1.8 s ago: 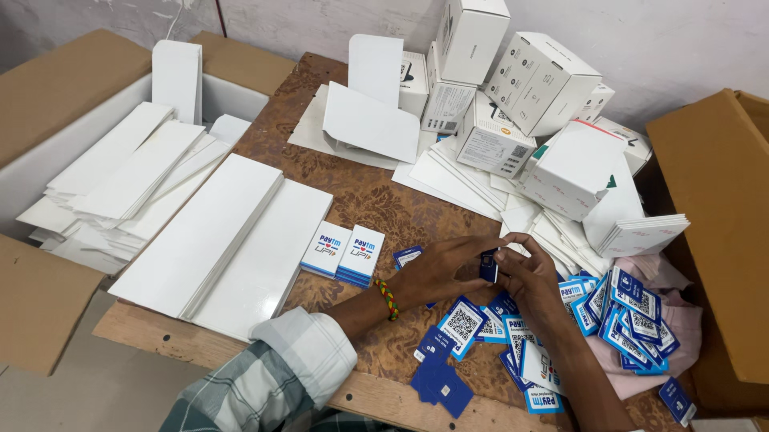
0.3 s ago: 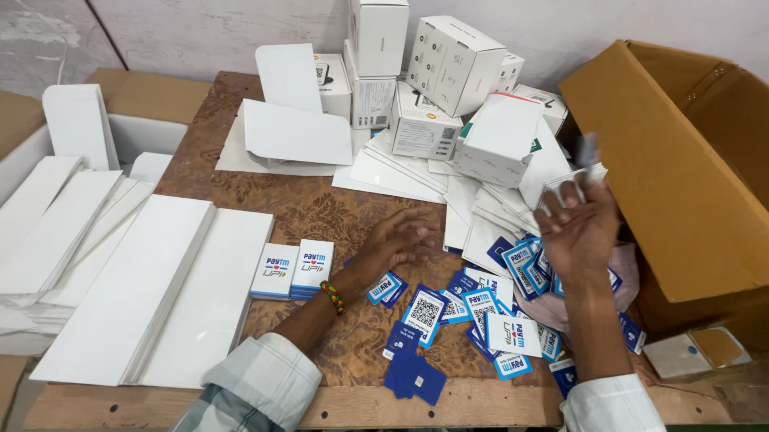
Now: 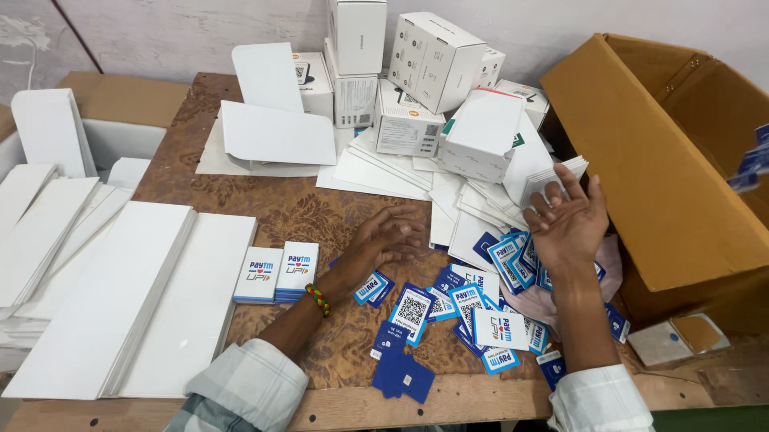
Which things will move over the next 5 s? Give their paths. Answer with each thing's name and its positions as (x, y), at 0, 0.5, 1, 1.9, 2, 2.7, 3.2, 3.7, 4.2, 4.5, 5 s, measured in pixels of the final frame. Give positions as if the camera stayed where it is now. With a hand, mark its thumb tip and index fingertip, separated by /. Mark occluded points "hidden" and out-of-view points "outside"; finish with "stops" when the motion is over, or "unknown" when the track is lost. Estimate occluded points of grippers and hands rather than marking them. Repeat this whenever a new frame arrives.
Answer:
stack of red and green QR standees: (478, 140) (478, 140) (478, 140) (484, 150) (484, 148) (421, 153) (428, 155) (407, 210) (410, 214) (407, 219) (416, 220)
white L-shaped standee: (484, 125) (484, 125) (484, 125) (487, 136) (485, 133) (415, 145) (423, 149) (398, 201) (403, 207) (397, 211) (377, 174)
left hand: (406, 229)/(415, 212) (416, 244)/(413, 223) (420, 267)/(419, 259) (426, 281)/(417, 272) (422, 281)/(420, 267) (404, 245)/(377, 202) (406, 239)/(366, 201) (416, 250)/(353, 183) (415, 259)/(367, 184) (407, 250)/(365, 190) (376, 226)/(334, 192)
right hand: (601, 178)/(556, 171) (479, 216)/(481, 211) (446, 246)/(451, 228) (503, 153)/(533, 140) (494, 156)/(515, 150) (426, 195)/(440, 176) (429, 180)/(444, 154) (414, 243)/(409, 200) (412, 271)/(425, 194) (418, 254)/(435, 195) (420, 263)/(419, 231)

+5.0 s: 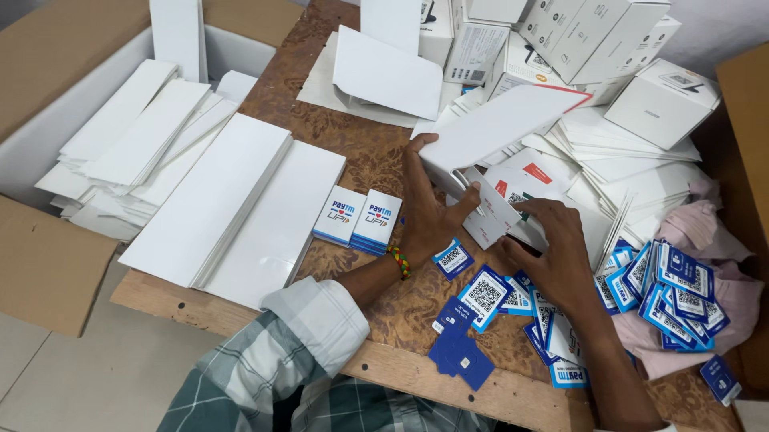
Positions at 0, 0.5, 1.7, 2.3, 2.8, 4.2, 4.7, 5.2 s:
stack of red and green QR standees: (519, 194) (512, 193) (506, 209) (497, 193) (498, 205) (514, 208) (507, 201) (493, 197)
white L-shaped standee: (493, 132) (515, 182) (505, 198) (491, 172) (497, 186) (495, 173) (462, 144) (272, 39)
left hand: (476, 191)/(437, 141) (510, 238)/(491, 167) (483, 253)/(501, 189) (491, 216)/(484, 156) (497, 189)/(474, 154) (517, 198)/(460, 155) (495, 167)/(440, 130) (264, 3)/outside
right hand: (506, 242)/(516, 208) (522, 229)/(521, 222) (549, 207)/(551, 218) (511, 223)/(529, 190) (514, 224)/(526, 213) (512, 227)/(525, 225) stops

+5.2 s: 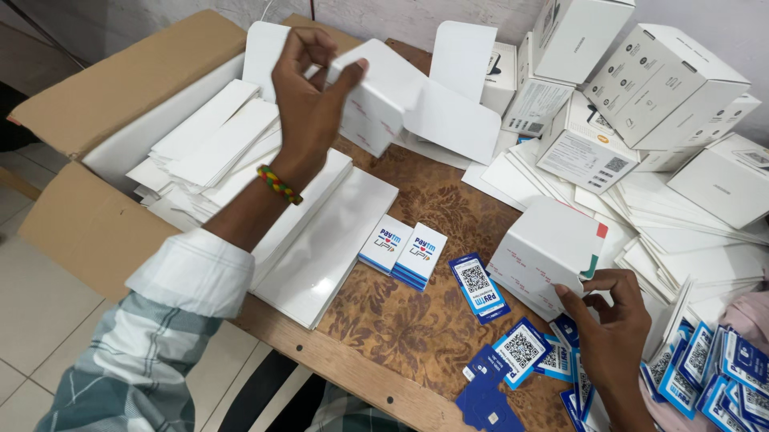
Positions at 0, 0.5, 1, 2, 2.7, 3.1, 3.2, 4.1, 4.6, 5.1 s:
stack of red and green QR standees: (547, 258) (548, 256) (552, 281) (551, 261) (546, 274) (541, 262) (541, 264) (504, 231) stops
white L-shaped standee: (375, 96) (323, 93) (331, 46) (353, 78) (353, 78) (353, 78) (353, 78) (353, 78) (341, 62) (347, 62)
white L-shaped standee: (553, 244) (554, 242) (556, 267) (555, 247) (532, 251) (480, 203) (480, 197) outside outside (356, 50)
left hand: (366, 61)/(338, 44) (297, 82)/(287, 66) (308, 99)/(301, 60) (323, 101)/(297, 58) (487, 244)/(494, 219) (450, 186)/(459, 168) (436, 181)/(446, 166) (379, 56)/(325, 2) (374, 113)/(296, 46) (369, 117)/(311, 57)
right hand: (562, 290)/(581, 293) (567, 293)/(578, 293) (561, 323)/(573, 319) (562, 297)/(573, 296) (541, 312)/(553, 313) (547, 307)/(558, 310) (557, 307)/(560, 308) (504, 57)/(531, 33) (383, 40)/(369, 39) (364, 49)/(363, 61)

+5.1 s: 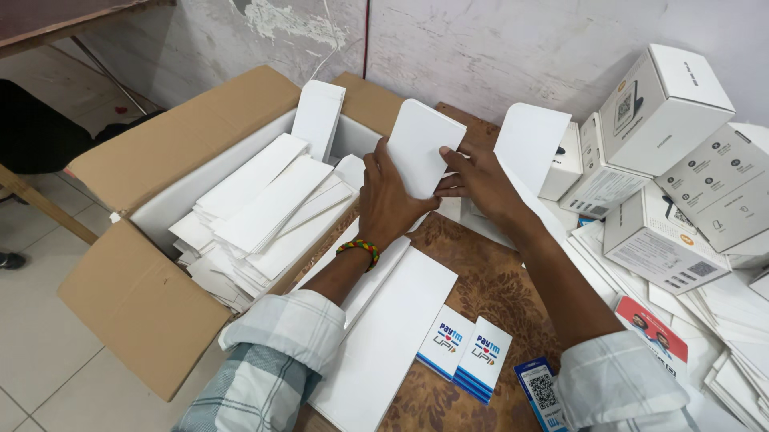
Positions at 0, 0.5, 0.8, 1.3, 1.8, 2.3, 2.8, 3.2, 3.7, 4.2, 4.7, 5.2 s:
white L-shaped standee: (422, 149) (427, 157) (427, 157) (438, 162) (439, 164) (427, 159) (436, 165) (442, 173) (436, 170) (435, 166) (450, 177) (343, 121)
white L-shaped standee: (535, 214) (510, 208) (514, 196) (498, 190) (461, 146) hidden hidden hidden hidden hidden hidden hidden
white L-shaped standee: (530, 144) (530, 144) (530, 144) (530, 144) (530, 144) (519, 167) (486, 147) (477, 157) (472, 153) (475, 148) (494, 162) (475, 188)
left hand: (436, 202)/(383, 138) (441, 207)/(392, 147) (446, 207)/(395, 147) (450, 218)/(401, 149) (454, 221)/(404, 142) (440, 212)/(392, 153) (445, 223)/(401, 156) (454, 232)/(410, 150) (447, 228)/(403, 158) (450, 223)/(399, 148) (451, 231)/(418, 152) (396, 153)/(316, 116)
right hand: (447, 143)/(437, 147) (523, 268)/(545, 200) (533, 234)/(552, 173) (531, 190)/(539, 168) (471, 166)/(460, 158) (524, 190)/(538, 181) (482, 194)/(470, 188) (455, 217)/(442, 192) (475, 184)/(457, 175) (481, 183)/(470, 170) (474, 189)/(468, 188) (486, 187)/(480, 189)

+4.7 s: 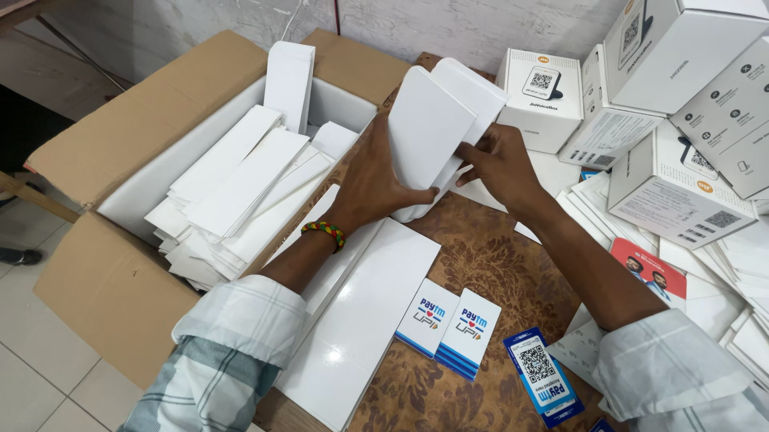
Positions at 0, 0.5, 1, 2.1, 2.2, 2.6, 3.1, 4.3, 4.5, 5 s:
white L-shaped standee: (425, 130) (291, 76) (338, 87) (555, 73) (531, 95) (478, 101) hidden hidden hidden hidden
white L-shaped standee: (472, 106) (452, 139) (436, 152) (428, 141) (425, 141) (432, 146) (437, 140) (462, 109) (457, 110) (458, 99)
left hand: (432, 191)/(386, 104) (360, 108)/(261, 74) (397, 121)/(286, 61) (404, 135)/(401, 126) (401, 135)/(401, 121) (410, 147)/(403, 111) (412, 151)/(402, 116) (441, 171)/(425, 120) (431, 162)/(422, 118) (436, 167)/(416, 115)
right hand: (454, 140)/(450, 140) (468, 137)/(463, 140) (481, 108)/(516, 73) (594, 38)/(581, 71) (565, 59)/(551, 86) (506, 93)/(477, 125) (466, 146)/(455, 159) (480, 123)/(469, 128) (463, 150)/(461, 131) (453, 180)/(460, 120)

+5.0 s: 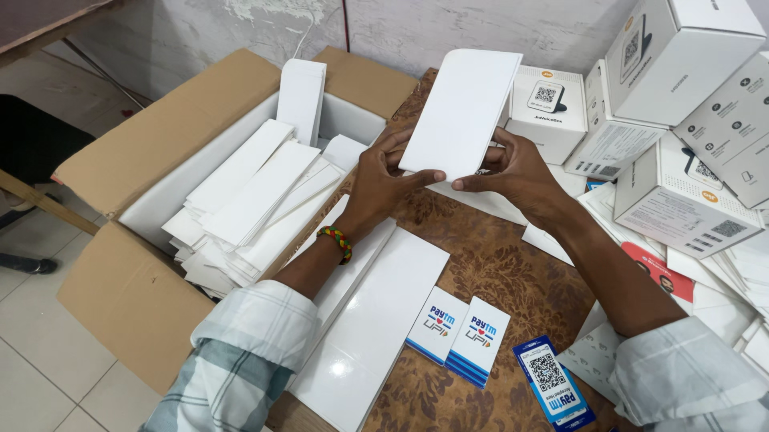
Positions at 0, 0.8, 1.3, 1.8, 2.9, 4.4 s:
white L-shaped standee: (463, 114) (457, 102) (510, 137) (518, 137) (472, 109) (414, 123)
left hand: (442, 179)/(422, 130) (458, 188)/(429, 127) (465, 220)/(461, 141) (462, 201)/(432, 148) (433, 198)/(421, 152) (430, 196)/(367, 119)
right hand: (458, 191)/(465, 134) (468, 155)/(467, 124) (506, 124)/(510, 102) (534, 117)/(528, 93) (494, 125)/(499, 105) (483, 149)/(480, 133)

